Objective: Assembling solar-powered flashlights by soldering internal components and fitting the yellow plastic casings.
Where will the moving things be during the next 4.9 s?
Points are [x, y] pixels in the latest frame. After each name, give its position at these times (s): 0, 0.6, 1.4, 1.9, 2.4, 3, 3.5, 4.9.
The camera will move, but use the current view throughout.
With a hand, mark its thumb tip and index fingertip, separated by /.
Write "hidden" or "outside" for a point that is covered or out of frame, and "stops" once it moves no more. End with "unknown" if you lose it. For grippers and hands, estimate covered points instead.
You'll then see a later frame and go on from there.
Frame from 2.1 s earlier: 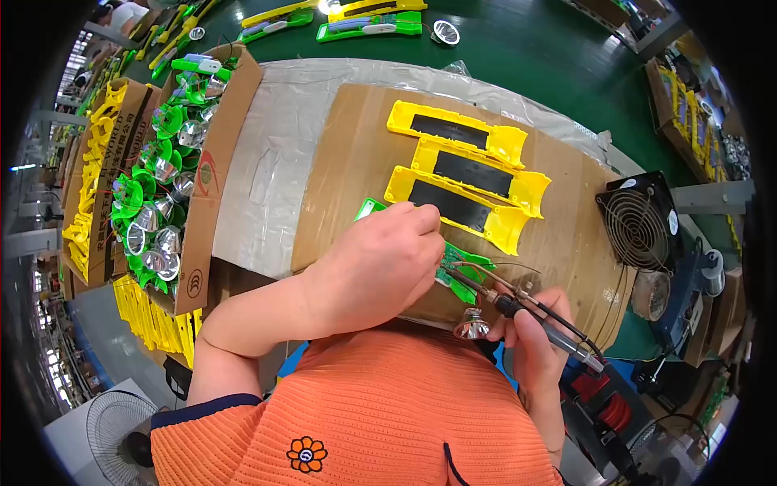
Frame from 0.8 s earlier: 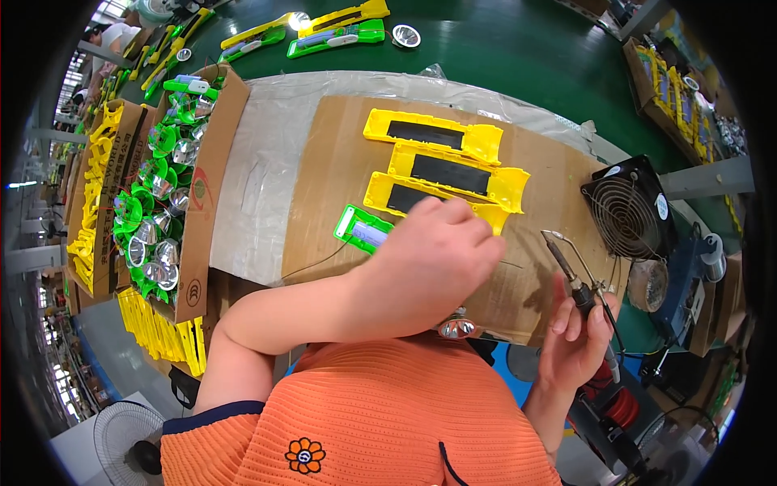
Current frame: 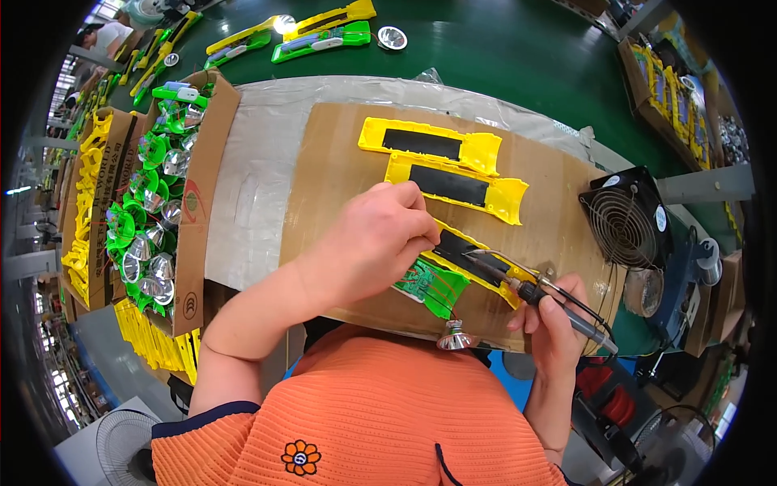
soldering iron: [537, 298] [518, 287] [514, 283] [513, 284] [516, 286] [547, 298] [556, 311] [550, 311]
left hand: [425, 240]/[429, 238] [418, 229]/[417, 235] [422, 230]/[419, 232] [424, 230]/[418, 231] [425, 231]/[419, 232] [423, 229]/[416, 232] [418, 229]/[414, 229] [469, 266]/[466, 263]
right hand: [547, 300]/[553, 295] [517, 291]/[530, 285] [515, 283]/[525, 281] [518, 284]/[524, 281] [519, 285]/[529, 283] [554, 301]/[560, 295] [562, 314]/[570, 306] [555, 314]/[564, 310]

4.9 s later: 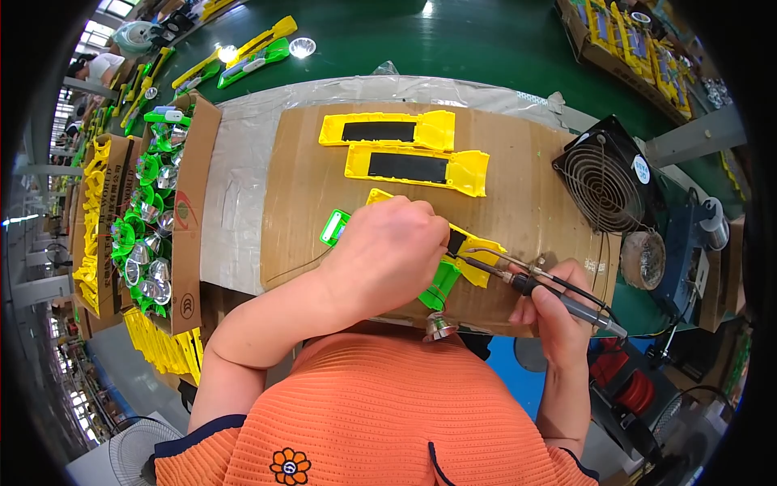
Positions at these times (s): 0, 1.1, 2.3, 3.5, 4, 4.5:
soldering iron: [532, 288] [533, 281] [509, 311] [486, 314] [547, 279] [553, 270]
green flashlight body with reflector: [437, 282] [437, 282] [381, 252] [397, 256] [397, 256] [387, 272]
yellow casing with solar panel: [452, 239] [450, 239] [415, 213] [415, 213] [415, 213] [389, 238]
left hand: [435, 246]/[433, 244] [433, 245]/[427, 247] [362, 266]/[371, 252] unknown
right hand: [537, 290]/[547, 285] [546, 286]/[548, 282] [519, 310]/[526, 304] [483, 313]/[497, 308] [555, 284]/[557, 284] [570, 280]/[566, 287]

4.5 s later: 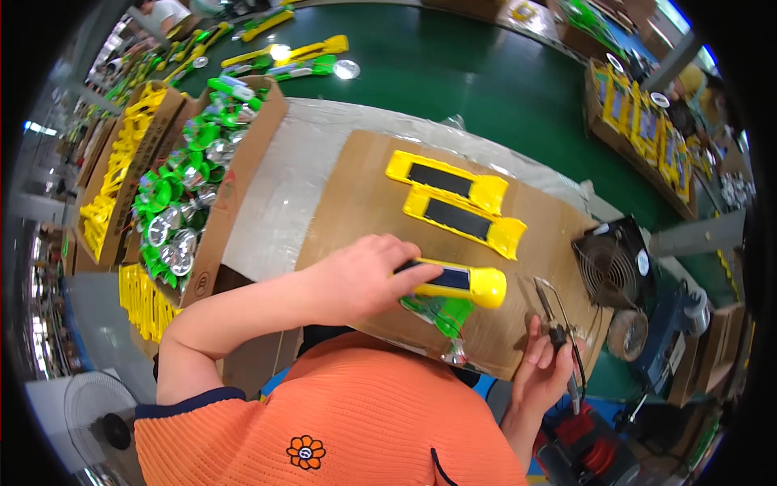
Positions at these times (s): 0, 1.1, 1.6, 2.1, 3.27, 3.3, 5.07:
soldering iron: [557, 335] [566, 336] [568, 338] [563, 360] [506, 345] [506, 345] [498, 343]
green flashlight body with reflector: [431, 306] [415, 80] stops
yellow casing with solar panel: [442, 278] [423, 66] stops
green flashlight body with reflector: [234, 90] [257, 86] [254, 70] [431, 274] [438, 288] [438, 288] hidden
left hand: [398, 304]/[440, 268] [231, 91]/[255, 78] [221, 80]/[233, 65] [404, 274]/[420, 252] [424, 289]/[422, 285] [424, 288]/[422, 284] unknown
right hand: [569, 346]/[565, 351] [575, 342]/[572, 344] [577, 345]/[571, 349] [571, 367]/[569, 364] [511, 347]/[523, 344] [510, 347]/[521, 343] [499, 341]/[510, 343]

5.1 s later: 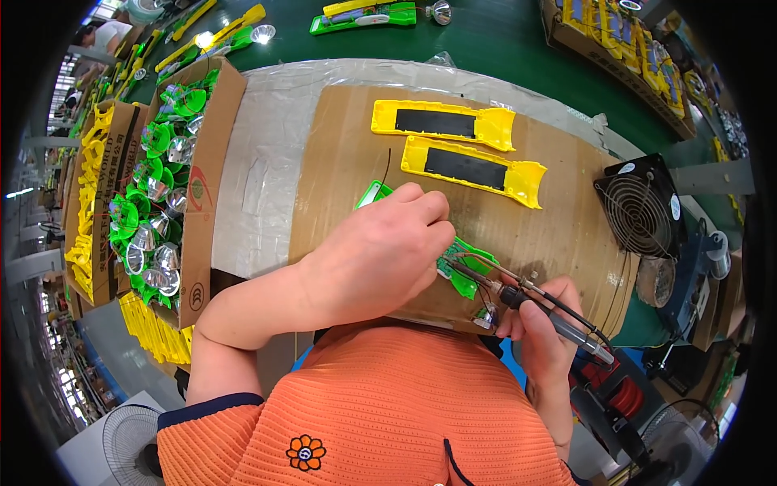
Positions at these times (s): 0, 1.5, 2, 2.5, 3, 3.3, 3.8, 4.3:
soldering iron: [524, 304] [587, 270] [568, 259] [549, 271] [541, 268] [542, 265] [547, 264] [577, 282]
yellow casing with solar panel: [470, 170] [485, 173] [488, 223] [491, 235] stops
right hand: [526, 302]/[537, 301] [602, 276]/[598, 275] [577, 260]/[580, 261] [553, 273]/[562, 267] [543, 270]/[551, 266] [546, 266]/[551, 263] [553, 263]/[559, 263] [587, 284]/[589, 279]

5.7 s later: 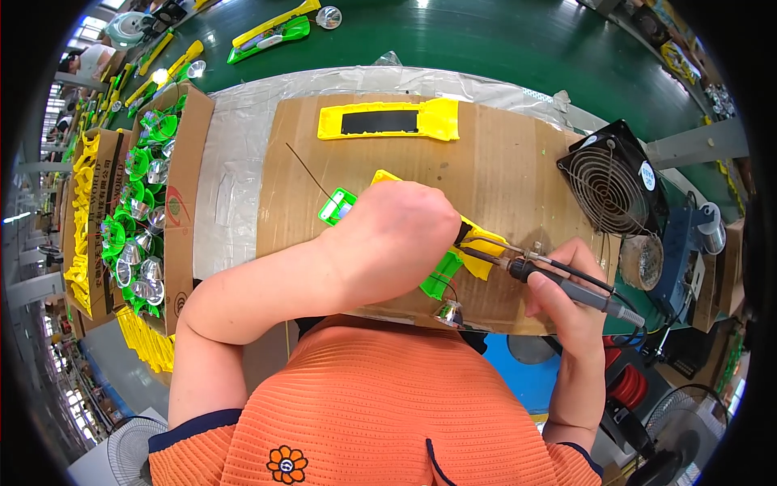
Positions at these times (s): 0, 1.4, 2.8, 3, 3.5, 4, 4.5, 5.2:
soldering iron: [534, 275] [551, 268] [496, 303] [491, 302] [488, 301] [550, 278] [538, 302] [498, 304]
yellow casing with solar panel: [459, 232] [466, 236] [415, 194] stops
green flashlight body with reflector: [435, 275] [435, 275] [435, 275] [435, 275] [435, 275] [435, 275] [394, 236] [409, 241]
left hand: [436, 237]/[427, 234] [427, 240]/[429, 233] [379, 255]/[385, 247] [380, 256]/[384, 248] [381, 257]/[384, 249] [381, 216]/[386, 202] [375, 254]/[372, 244] [381, 250]/[381, 248]
right hand: [532, 278]/[545, 271] [566, 270]/[562, 272] [499, 303]/[512, 296] [492, 303]/[506, 297] [488, 302]/[500, 297] [562, 283]/[559, 282] [549, 307]/[553, 298] [499, 303]/[513, 296]

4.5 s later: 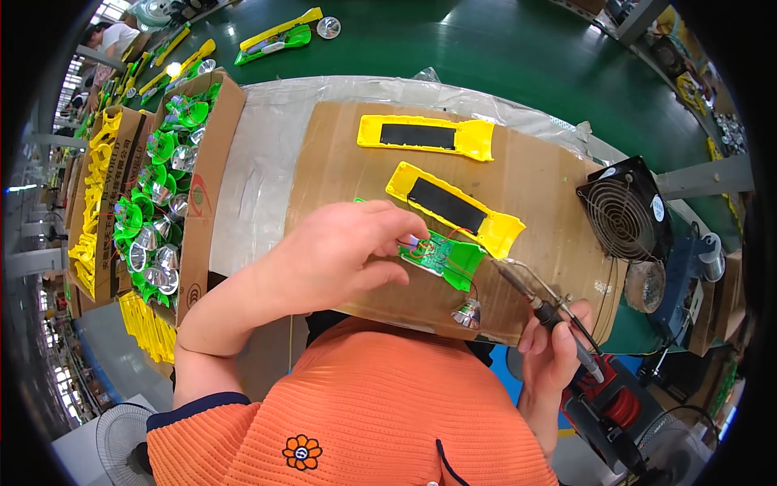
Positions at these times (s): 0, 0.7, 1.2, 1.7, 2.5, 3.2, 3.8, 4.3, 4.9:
soldering iron: [551, 318] [515, 318] [509, 315] [571, 291] [581, 288] [580, 281] [585, 267] [586, 280] [535, 321]
yellow casing with solar panel: [453, 208] [453, 208] [453, 208] [453, 208] [431, 243] [377, 34] stops
green flashlight body with reflector: [425, 248] [436, 255] [436, 256] [436, 258] [436, 274] [363, 50] stops
green flashlight body with reflector: hidden hidden hidden hidden hidden hidden [175, 137] [226, 142] [402, 250]
right hand: [561, 322]/[564, 315] [517, 317]/[528, 311] [509, 314]/[521, 314] [582, 294]/[581, 296] [594, 296]/[590, 302] [592, 288]/[585, 295] [601, 280]/[583, 265] [597, 288]/[588, 300] [548, 327]/[550, 313]

